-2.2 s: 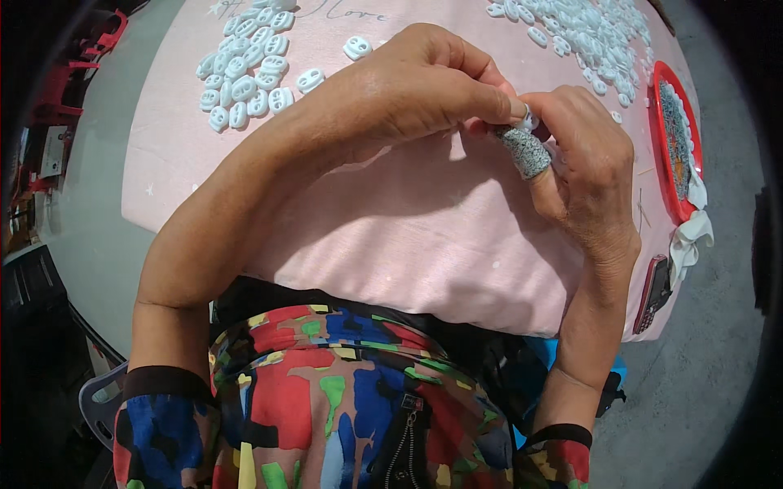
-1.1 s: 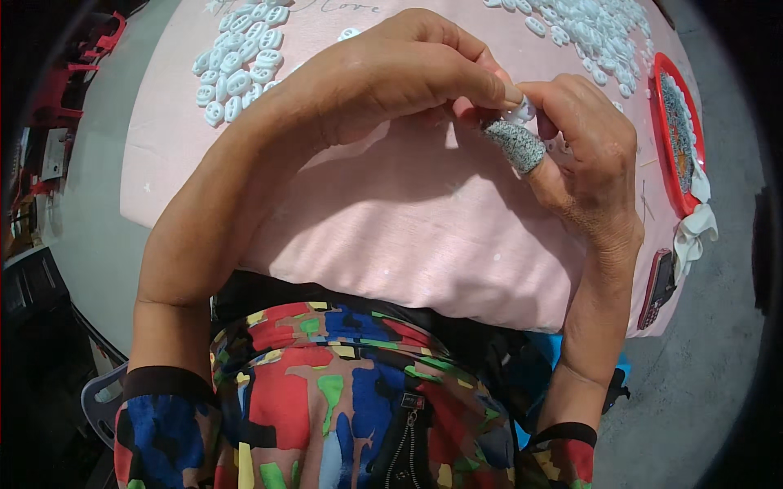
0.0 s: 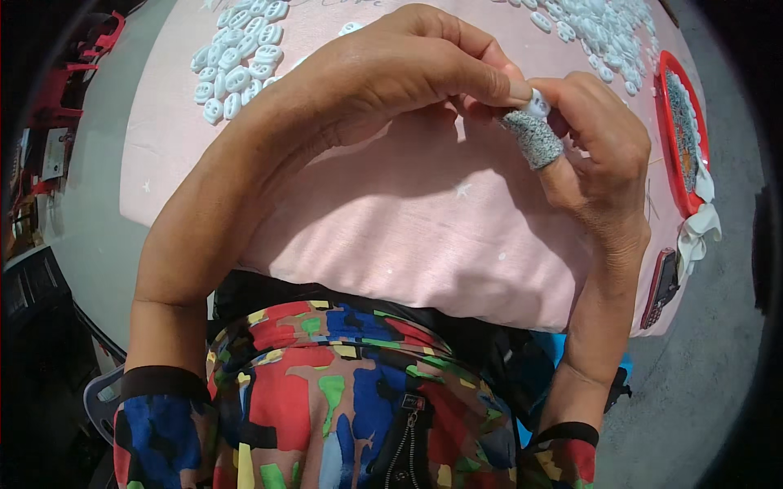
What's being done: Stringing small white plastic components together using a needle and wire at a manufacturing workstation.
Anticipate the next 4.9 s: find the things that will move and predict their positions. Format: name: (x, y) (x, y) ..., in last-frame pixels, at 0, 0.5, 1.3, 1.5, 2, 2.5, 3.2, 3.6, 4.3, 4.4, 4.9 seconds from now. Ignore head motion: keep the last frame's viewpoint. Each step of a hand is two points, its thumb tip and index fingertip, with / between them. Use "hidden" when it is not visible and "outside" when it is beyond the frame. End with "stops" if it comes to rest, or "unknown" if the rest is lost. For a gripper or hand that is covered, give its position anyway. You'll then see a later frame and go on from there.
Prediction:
white plastic cord lock: (536, 105) (537, 99) outside outside outside outside outside outside outside outside hidden
small white plastic insert: hidden hidden (516, 105) (516, 105) (521, 99) (526, 93) (536, 94) (536, 96) stops
left hand: (538, 83)/(524, 108) (533, 79)/(521, 98) outside (508, 80)/(494, 77) (523, 88)/(507, 87) (531, 98)/(536, 84) (539, 93)/(541, 87) (539, 96)/(542, 89) (535, 99)/(538, 93) stops
right hand: (536, 122)/(533, 93) (547, 120)/(531, 73) (586, 141)/(576, 123) (601, 133)/(589, 113) (628, 156)/(617, 140) (618, 139)/(606, 115) (617, 137)/(592, 105) (631, 143)/(616, 121) (625, 145)/(612, 125) (625, 146)/(606, 120) (624, 140)/(603, 112)

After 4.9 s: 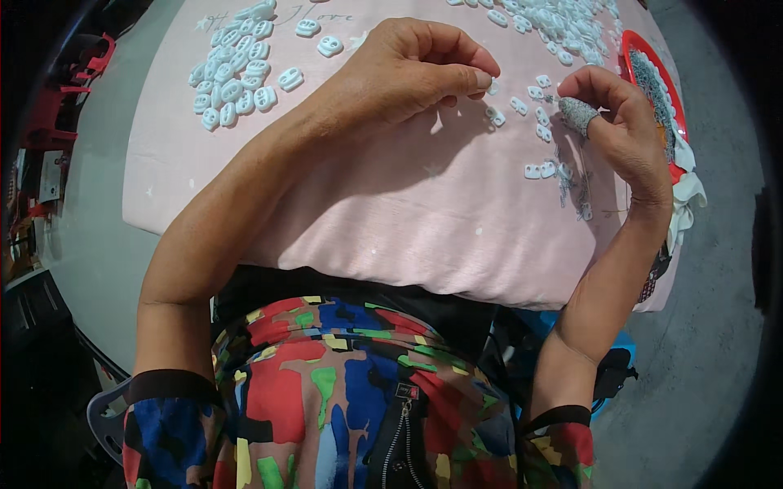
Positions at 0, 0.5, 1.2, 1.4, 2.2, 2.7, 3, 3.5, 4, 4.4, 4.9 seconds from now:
small white plastic insert: (492, 87) (506, 93) (501, 85) (500, 80) (497, 78) (492, 79) (497, 70) (488, 73) (486, 80) (494, 68) (488, 76)
small metal spring: hidden hidden (507, 76) (506, 71) (502, 69) (499, 65) (498, 63) (494, 59) (493, 65) (501, 57) (498, 62)
left hand: (491, 84)/(495, 80) (500, 88)/(502, 88) (495, 82)/(499, 79) (491, 78)/(497, 73) (491, 78)/(494, 68) (489, 75)/(489, 64) (483, 62)/(485, 57) (484, 64)/(486, 65) (486, 71)/(487, 65) (493, 63)/(494, 58) (492, 66)/(492, 63)
right hand: (586, 113)/(564, 91) (542, 89)/(517, 68) (534, 85)/(511, 66) (535, 82)/(511, 62) (527, 81)/(509, 67) (513, 76)/(502, 66) (516, 68)/(504, 59) (512, 70)/(503, 59) (509, 73)/(500, 69) (517, 69)/(507, 63) (523, 75)/(507, 59)

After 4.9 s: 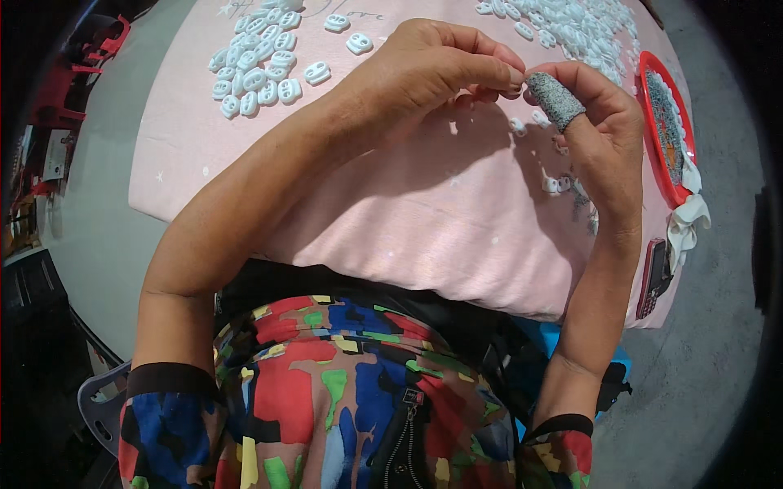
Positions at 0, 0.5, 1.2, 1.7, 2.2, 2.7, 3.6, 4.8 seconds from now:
small white plastic insert: (515, 88) (509, 83) (506, 74) (499, 65) stops
small metal spring: (526, 76) (523, 74) (519, 65) (513, 55) stops
left hand: (521, 79)/(520, 76) (514, 70)/(514, 68) (512, 64)/(511, 63) (518, 43)/(510, 44) (503, 53)/(501, 53) (505, 54)/(503, 54) (508, 55)/(507, 57) (514, 50)/(508, 47)
right hand: (549, 90)/(534, 73) (568, 138)/(559, 127) (614, 108)/(605, 81) (574, 110)/(567, 84) (593, 96)/(575, 61) (595, 96)/(582, 68) (597, 95)/(593, 77) (571, 95)/(554, 68)

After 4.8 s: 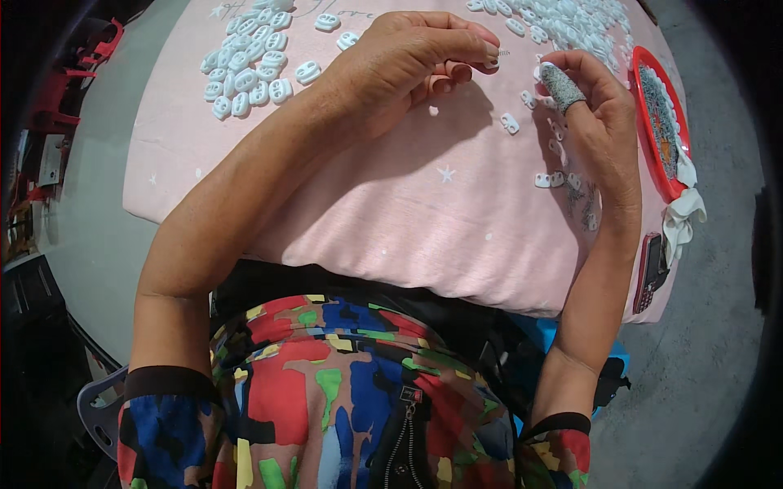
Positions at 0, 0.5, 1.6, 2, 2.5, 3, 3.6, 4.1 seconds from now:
small white plastic insert: (492, 64) (493, 66) (501, 75) (502, 77) (508, 82) stops
small metal spring: (504, 53) (506, 55) (515, 64) (515, 66) (521, 71) hidden hidden hidden
white oval plastic housing: (540, 72) (568, 63) (561, 74) (547, 71) (536, 72) (525, 74) stops
left hand: (506, 46)/(500, 43) (509, 47)/(503, 42) (506, 65)/(506, 59) (505, 64)/(507, 59) (508, 70)/(513, 67) (507, 75)/(509, 70) stops
right hand: (564, 91)/(547, 64) (581, 84)/(564, 55) (582, 84)/(564, 52) (560, 85)/(547, 51) (549, 88)/(534, 55) (540, 92)/(524, 57) (547, 94)/(526, 57) (546, 94)/(525, 58)

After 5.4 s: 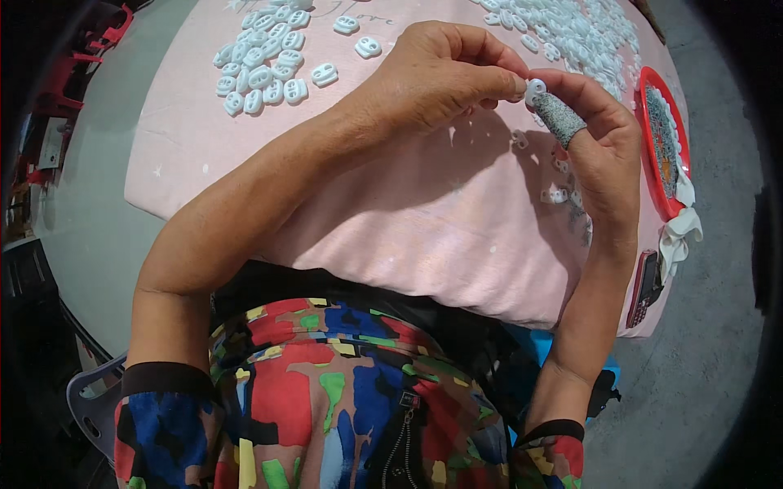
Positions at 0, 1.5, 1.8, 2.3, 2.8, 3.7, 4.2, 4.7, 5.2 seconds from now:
white oval plastic housing: (535, 92) (569, 85) (543, 90) (546, 91) (538, 93) stops
left hand: (520, 90)/(519, 80) (526, 89)/(526, 82) (528, 95)/(528, 87) (526, 90)/(522, 84) (534, 88)/(532, 85) (521, 84)/(517, 74) (534, 76)/(527, 75) stops
right hand: (551, 106)/(536, 76) (590, 110)/(570, 69) (571, 115)/(549, 76) (573, 116)/(550, 77) (566, 117)/(539, 80) (550, 110)/(530, 82) (562, 120)/(537, 77) (555, 116)/(536, 77) (555, 116)/(536, 78)

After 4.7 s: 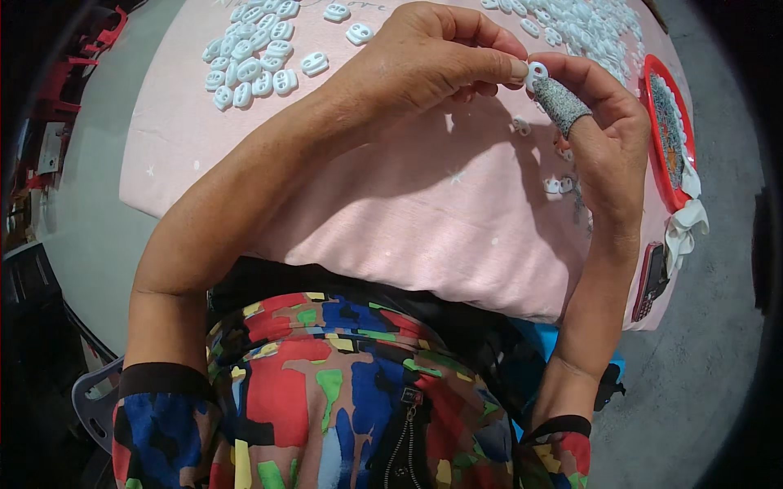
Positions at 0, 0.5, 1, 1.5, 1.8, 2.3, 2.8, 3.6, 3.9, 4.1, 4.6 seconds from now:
left hand: (534, 60)/(529, 64) (537, 57)/(532, 67) (535, 53)/(529, 60) (531, 64)/(534, 58) (529, 62)/(530, 58) (522, 67)/(521, 61) (523, 53)/(522, 56) (534, 65)/(526, 81) (533, 64)/(524, 80) (529, 63)/(524, 81) (527, 71)/(520, 89)
right hand: (559, 101)/(538, 61) (559, 101)/(538, 62) (567, 101)/(540, 57) (569, 95)/(546, 56) (567, 94)/(547, 56) (551, 90)/(538, 61) (529, 93)/(535, 47) (529, 103)/(537, 51) (529, 98)/(528, 48) (523, 100)/(529, 55) (523, 103)/(518, 56)

